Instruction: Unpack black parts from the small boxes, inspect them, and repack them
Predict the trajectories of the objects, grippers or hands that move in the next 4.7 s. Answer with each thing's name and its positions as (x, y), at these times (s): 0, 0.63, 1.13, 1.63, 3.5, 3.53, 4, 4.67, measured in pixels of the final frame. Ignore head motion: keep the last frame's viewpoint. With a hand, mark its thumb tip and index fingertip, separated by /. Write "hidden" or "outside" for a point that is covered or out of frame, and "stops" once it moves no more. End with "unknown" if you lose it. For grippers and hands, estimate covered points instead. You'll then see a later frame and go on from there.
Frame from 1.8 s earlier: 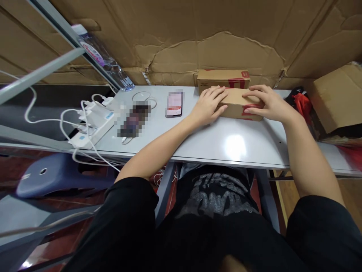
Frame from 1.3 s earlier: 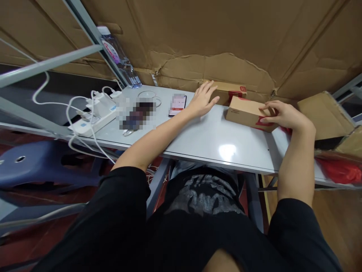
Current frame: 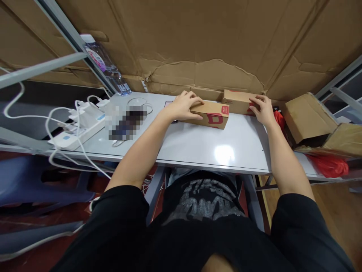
small cardboard box with red print: (243, 102) (240, 98) (253, 99) stops
small cardboard box with red print: (206, 113) (211, 112) (218, 111) (218, 110) hidden hidden (222, 111) (220, 113)
left hand: (202, 119)/(203, 104) (201, 116)/(198, 93) (208, 110)/(204, 96) (206, 111)/(202, 95) unknown
right hand: (249, 106)/(248, 99) (249, 103)/(247, 102) (240, 106)/(241, 106) (250, 101)/(253, 101) unknown

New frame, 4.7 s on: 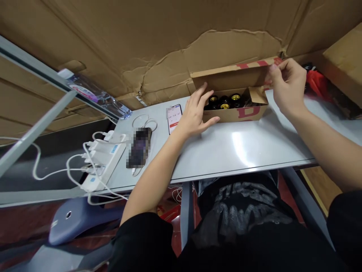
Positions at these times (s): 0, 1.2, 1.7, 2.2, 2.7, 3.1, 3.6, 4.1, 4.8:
small cardboard box with red print: (233, 103) (235, 102) (234, 101) (231, 104) (230, 105) (228, 101) (226, 99) (226, 99) (230, 96)
black cylindrical part: hidden (213, 100) (213, 100) (213, 100) (213, 100) (213, 100) (213, 100) (213, 94) (218, 107)
left hand: (217, 121)/(214, 91) (199, 104)/(204, 103) (214, 112)/(213, 109) (216, 113)/(214, 104) (216, 114)/(215, 110) (215, 109)/(211, 107) (209, 102)/(211, 99) (206, 101)/(209, 92) (213, 112)/(202, 100)
right hand: (262, 68)/(271, 77) (270, 77)/(266, 73) unknown

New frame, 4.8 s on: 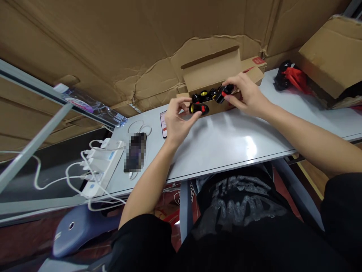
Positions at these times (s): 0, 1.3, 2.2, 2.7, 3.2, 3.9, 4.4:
black cylindrical part: (199, 108) (202, 119) (198, 114) (201, 118) stops
black cylindrical part: (223, 93) (216, 120) (210, 116) stops
black cylindrical part: hidden hidden hidden hidden (194, 99) (192, 109) (202, 127)
left hand: (201, 113)/(191, 103) (205, 125)/(204, 113) (203, 116)/(201, 108) (193, 99)/(194, 93) (193, 105)/(195, 98) (191, 112)/(190, 102) (203, 130)/(206, 122)
right hand: (225, 98)/(218, 87) (217, 126)/(207, 117) (212, 119)/(202, 109) (213, 107)/(214, 98) (215, 102)/(217, 102) (215, 96)/(221, 105) (217, 92)/(224, 100)

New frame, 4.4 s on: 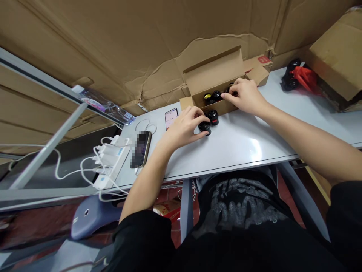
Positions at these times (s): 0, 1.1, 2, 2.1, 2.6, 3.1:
black cylindrical part: hidden (224, 105) (212, 124) (215, 126) stops
black cylindrical part: (232, 89) (235, 78) (234, 94) (234, 99) (226, 118) (223, 113)
left hand: (205, 130)/(208, 122) (214, 112)/(214, 101) (213, 123)/(216, 115) (208, 112)/(210, 107) (198, 103)/(198, 98) (208, 105)/(209, 100)
right hand: (220, 92)/(228, 100) (228, 73)/(230, 78) (222, 100)/(222, 90) (224, 101)/(224, 95) (221, 123)/(222, 118) (227, 119)/(225, 109)

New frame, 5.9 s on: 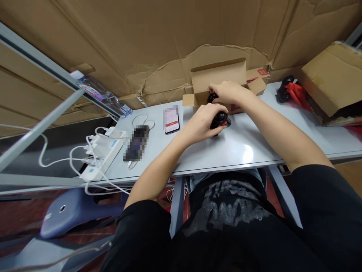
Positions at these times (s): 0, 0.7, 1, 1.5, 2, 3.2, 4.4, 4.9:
black cylindrical part: (212, 97) (212, 95) (214, 96) (214, 95) (212, 93) (233, 115) (237, 123) (235, 121)
left hand: (220, 125)/(226, 112) (219, 131)/(224, 111) (221, 132)/(225, 112) (219, 129)/(225, 111) (215, 108)/(207, 101) (220, 126)/(218, 110) (226, 130)/(222, 110) (202, 115)/(199, 113)
right hand: (214, 100)/(210, 93) (214, 105)/(206, 99) (213, 104)/(209, 100) (212, 102)/(208, 95) (203, 85)/(219, 85) (230, 113)/(236, 109) (239, 131)/(236, 126) (237, 122)/(240, 118)

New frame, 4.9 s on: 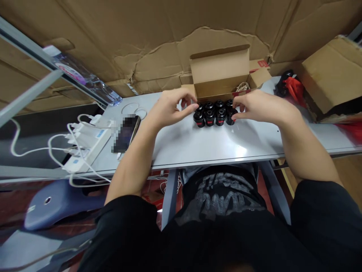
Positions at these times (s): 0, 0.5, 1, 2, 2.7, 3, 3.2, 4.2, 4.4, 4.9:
black cylindrical part: (199, 119) (199, 119) (184, 98) (204, 84) (204, 85) (204, 87) (204, 86) (208, 78) (207, 80) (203, 86)
left hand: (198, 107)/(195, 105) (198, 126)/(198, 115) (194, 102)/(196, 93) (208, 83)/(208, 78) (209, 84)/(208, 83) (209, 85)/(208, 84) (209, 84)/(208, 83) (210, 81)/(207, 78) (208, 84)/(207, 79) (204, 96)/(205, 89)
right hand: (234, 117)/(237, 113) (226, 110)/(229, 106) (222, 89)/(225, 92) (206, 93)/(212, 83) (205, 94)/(210, 84) (205, 95)/(210, 84) (205, 96)/(209, 84) (203, 89)/(212, 82) (206, 93)/(212, 81) (206, 82)/(211, 77)

